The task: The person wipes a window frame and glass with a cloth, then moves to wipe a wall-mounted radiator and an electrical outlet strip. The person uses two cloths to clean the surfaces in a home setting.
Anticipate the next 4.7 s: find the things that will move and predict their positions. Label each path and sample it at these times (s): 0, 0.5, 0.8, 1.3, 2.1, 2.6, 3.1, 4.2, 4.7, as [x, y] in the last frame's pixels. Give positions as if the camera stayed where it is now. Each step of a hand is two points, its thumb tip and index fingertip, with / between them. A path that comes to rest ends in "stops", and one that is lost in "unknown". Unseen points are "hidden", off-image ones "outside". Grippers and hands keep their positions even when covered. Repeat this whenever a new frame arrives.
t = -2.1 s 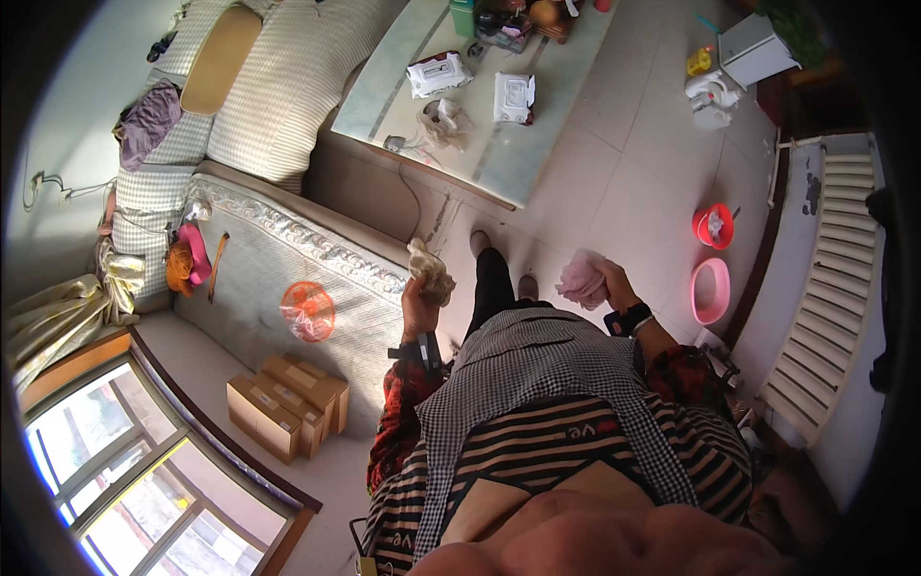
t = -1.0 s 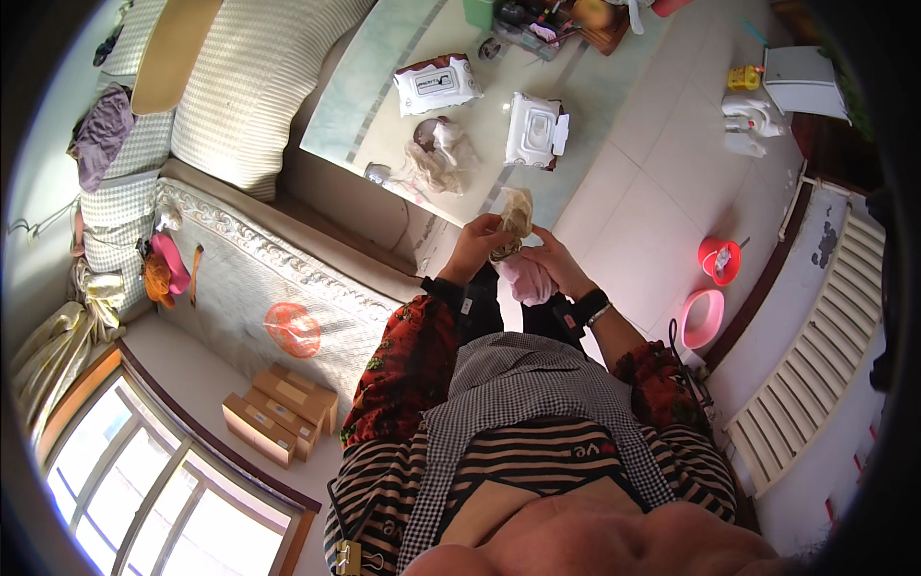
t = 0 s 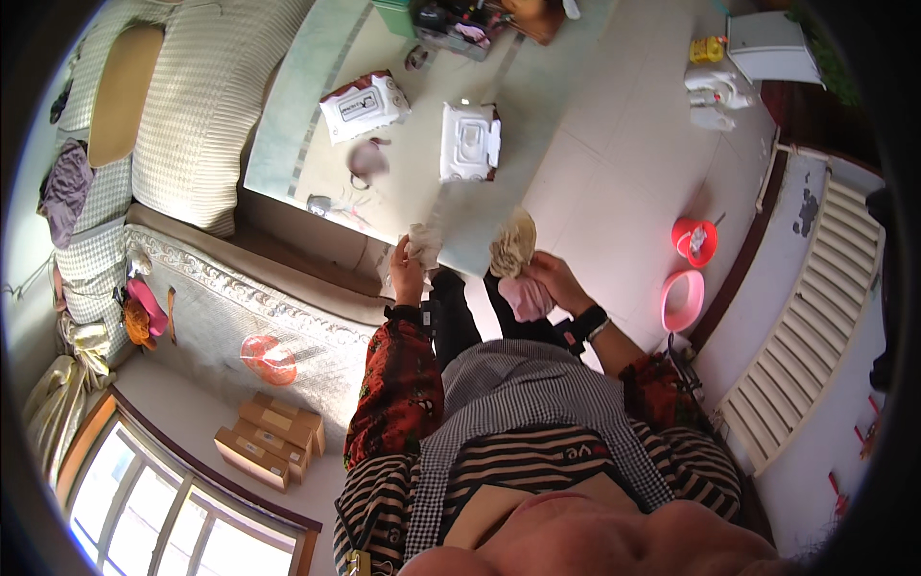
pink cloth: [525, 297] [544, 290] [542, 313] [541, 343] [680, 289] [703, 255] [733, 250] [766, 355] [776, 340]
stained beige rag: [512, 245] [533, 228] [531, 262] [519, 292] [690, 244] [720, 214] [752, 208] [793, 323] [820, 290]
crumpled white wipe: [420, 251] [457, 305] [447, 328] [416, 371] [601, 303] [672, 225] [729, 186] [806, 332] [822, 331]
left hand: [414, 256]/[413, 241] [451, 308]/[451, 295] [445, 324]/[442, 304] [391, 341]/[415, 328] [573, 302]/[575, 266] [639, 212]/[641, 200] [709, 162]/[704, 168] [800, 306]/[794, 307] [817, 293]/[812, 299]
right hand: [524, 266]/[515, 262] [546, 257]/[535, 249] [544, 278]/[530, 268] [540, 308]/[523, 295] [698, 259]/[684, 250] [723, 231]/[712, 223] [749, 222]/[743, 228] [781, 348]/[782, 341] [795, 329]/[791, 319]

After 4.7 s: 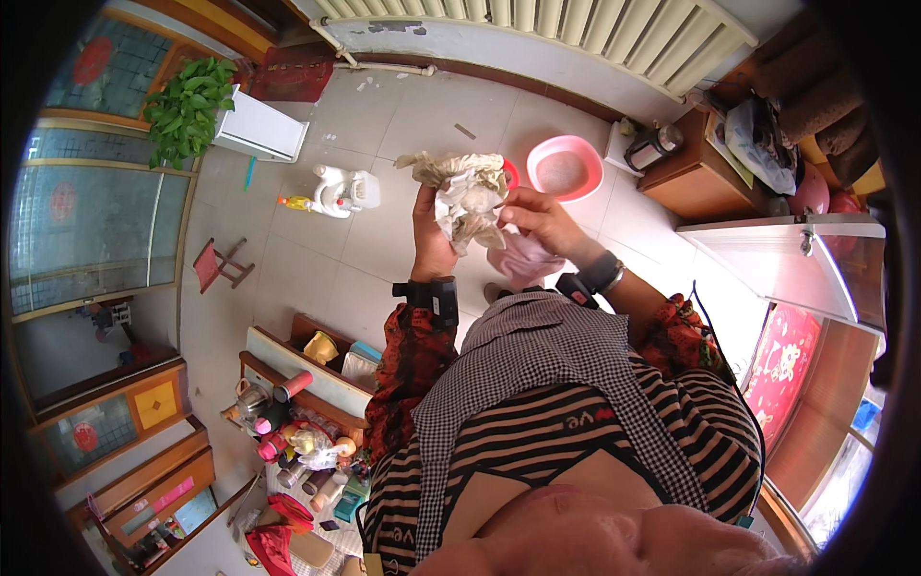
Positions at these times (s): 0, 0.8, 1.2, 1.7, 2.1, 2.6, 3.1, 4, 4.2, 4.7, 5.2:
pink cloth: [524, 258] [487, 254] [508, 218] [521, 160] [498, 141] [376, 105] [332, 108] [357, 36] [338, 43] [369, 0] outside
stained beige rag: [432, 168] [421, 169] [427, 166] [485, 166] [466, 146] [362, 137] [319, 135] [334, 55] [324, 62] [339, 15] outside
crumpled white wipe: [472, 206] [478, 191] [516, 157] [537, 115] [513, 89] [484, 47] outside outside outside outside outside
left hand: [436, 186]/[454, 167] [418, 188]/[418, 165] [418, 183]/[419, 154] [518, 184]/[481, 166] [479, 150]/[471, 142] [355, 116]/[362, 107] [312, 114]/[319, 110] [330, 42]/[338, 37] [324, 46]/[331, 43] [346, 6]/outside outside
right hand: [504, 212]/[496, 207] [476, 199]/[464, 180] [517, 167]/[511, 144] [539, 119]/[528, 109] [515, 89]/[503, 86] [483, 43]/[486, 31] outside outside outside outside outside

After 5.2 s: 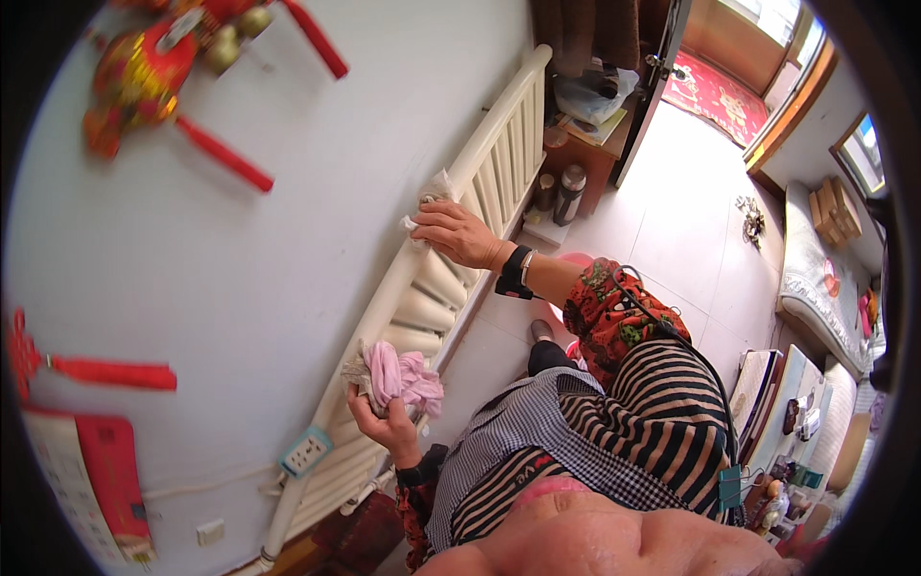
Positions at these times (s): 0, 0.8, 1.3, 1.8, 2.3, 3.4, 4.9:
pink cloth: [401, 379] [386, 349] [385, 352] [389, 332] [401, 322] [382, 443] [348, 457]
stained beige rag: [355, 374] [332, 345] [329, 347] [335, 330] [361, 324] [349, 450] [341, 465]
crumpled white wipe: [433, 194] [542, 54] [536, 54] [498, 100] [398, 248] [331, 378] [353, 442]
left hand: [390, 397]/[364, 379] [359, 365]/[329, 351] [352, 364]/[325, 352] [361, 346]/[331, 332] [389, 338]/[366, 323] [361, 447]/[327, 451] [353, 461]/[325, 453]
right hand: [434, 236]/[423, 227] [526, 69]/[524, 66] [521, 71]/[520, 67] [502, 114]/[494, 103] [410, 280]/[396, 276] [345, 370]/[331, 375] [361, 451]/[335, 435]

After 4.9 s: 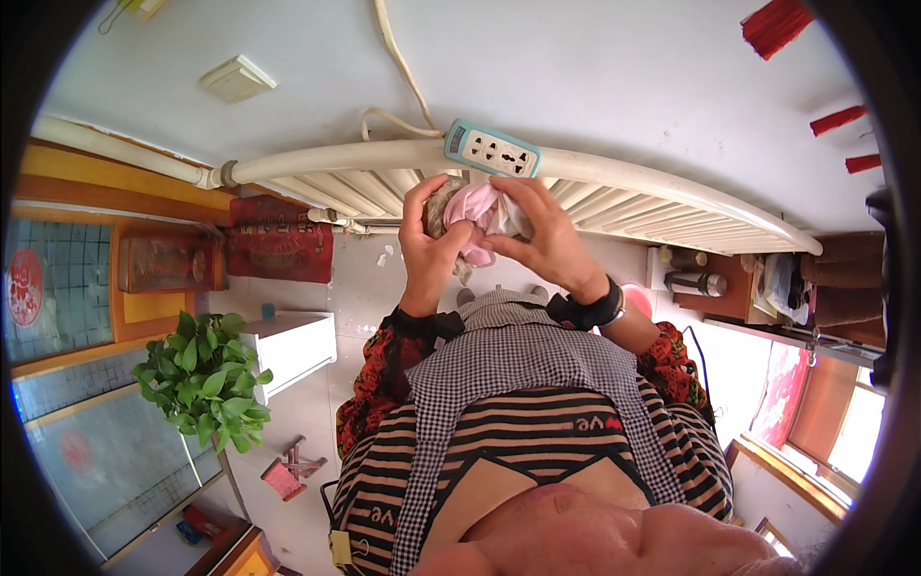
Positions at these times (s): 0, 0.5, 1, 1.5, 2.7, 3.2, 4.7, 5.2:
pink cloth: [471, 216] [535, 206] [537, 211] [524, 196] [527, 197] [530, 189] [509, 193] [500, 197]
stained beige rag: [442, 210] [419, 145] [487, 142] [425, 120] [466, 142] [501, 210] hidden hidden
crumpled white wipe: [509, 216] [553, 186] [548, 190] [541, 189] [547, 182] [553, 181] [489, 137] [532, 144]
left hand: [462, 223]/[444, 179] [457, 176]/[453, 155] [495, 186]/[509, 169] [473, 173]/[486, 149] [454, 197]/[459, 176] [519, 204]/[511, 178] [483, 192]/[494, 151] [478, 191]/[484, 142]
right hand: [499, 232]/[503, 187] [544, 203]/[540, 160] [536, 200]/[532, 157] [533, 201]/[528, 156] [537, 195]/[529, 152] [543, 197]/[538, 151] [509, 154]/[495, 131] [540, 159]/[529, 137]

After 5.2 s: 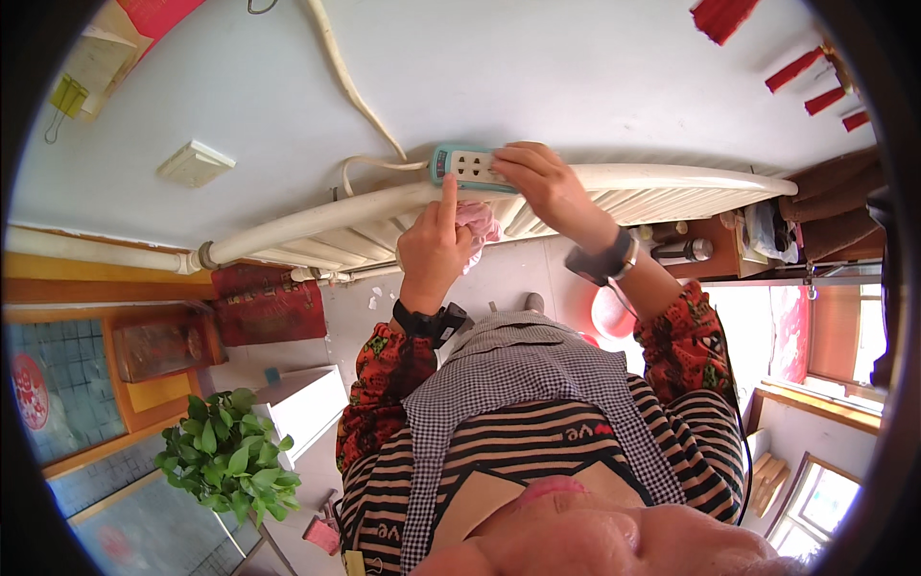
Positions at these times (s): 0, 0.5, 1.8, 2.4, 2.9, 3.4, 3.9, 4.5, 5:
pink cloth: [478, 226] [478, 227] [483, 241] [446, 281] [344, 355] [328, 371] [343, 349] [350, 347] [374, 338]
stained beige rag: hidden hidden hidden hidden [355, 388] [325, 400] [335, 382] [356, 378] [366, 371]
crumpled white wipe: [498, 168] [515, 173] [647, 164] [507, 219] [314, 206] [362, 187] [414, 170] [457, 163] [466, 169]
left hand: [454, 224]/[451, 175] [458, 228]/[444, 174] [456, 233]/[436, 173] [422, 289]/[392, 244] [345, 374]/[320, 343] [317, 392]/[292, 366] [328, 372]/[305, 339] [343, 368]/[321, 334] [352, 357]/[335, 323]
right hand: [509, 181]/[494, 162] [527, 195]/[511, 173] [649, 171]/[646, 155] [516, 231]/[509, 218] [332, 224]/[309, 215] [294, 227]/[277, 216] [435, 190]/[418, 174] [470, 185]/[460, 171] [488, 199]/[472, 182]

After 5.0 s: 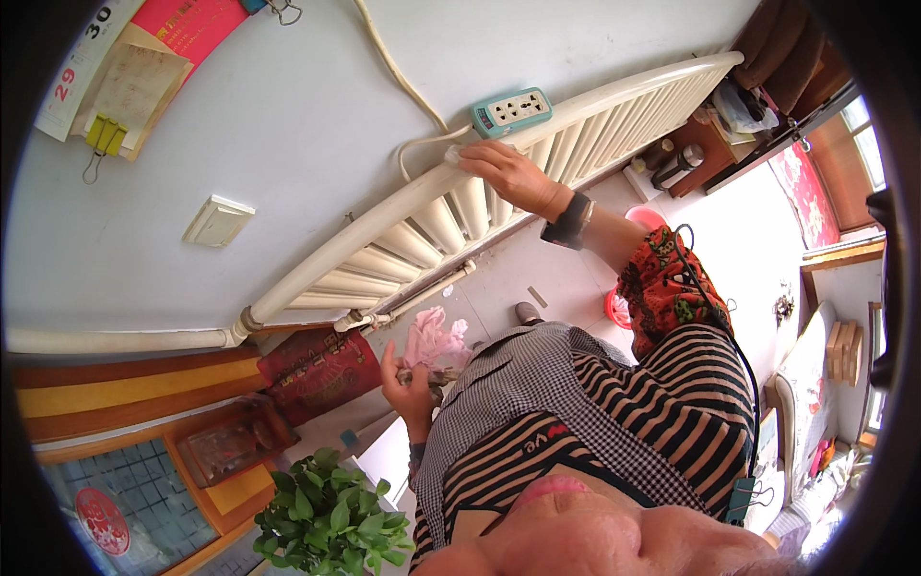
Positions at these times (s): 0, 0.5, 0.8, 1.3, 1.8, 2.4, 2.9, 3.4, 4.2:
pink cloth: [433, 341] [464, 292] [494, 233] [470, 223] [469, 236] [447, 274] [403, 351] [404, 370] [393, 382]
stained beige rag: [436, 376] [469, 324] [467, 260] [440, 241] [444, 272] [448, 307] [428, 375] [423, 394] [417, 401]
crumpled white wipe: [455, 154] [553, 123] [485, 139] [500, 134] [483, 137] [539, 121] [323, 178] [204, 198] [189, 220]
left hand: [418, 367]/[392, 341] [454, 300]/[437, 265] [466, 240]/[451, 195] [441, 227]/[423, 185] [450, 230]/[426, 190] [432, 278]/[414, 256] [400, 361]/[391, 344] [401, 381]/[390, 368] [396, 390]/[385, 378]
right hand: [484, 173]/[464, 162] [558, 128]/[553, 111] [496, 147]/[490, 130] [520, 137]/[510, 123] [505, 147]/[495, 135] [548, 138]/[541, 125] [346, 180]/[326, 168] [230, 201]/[210, 201] [220, 213]/[202, 216]

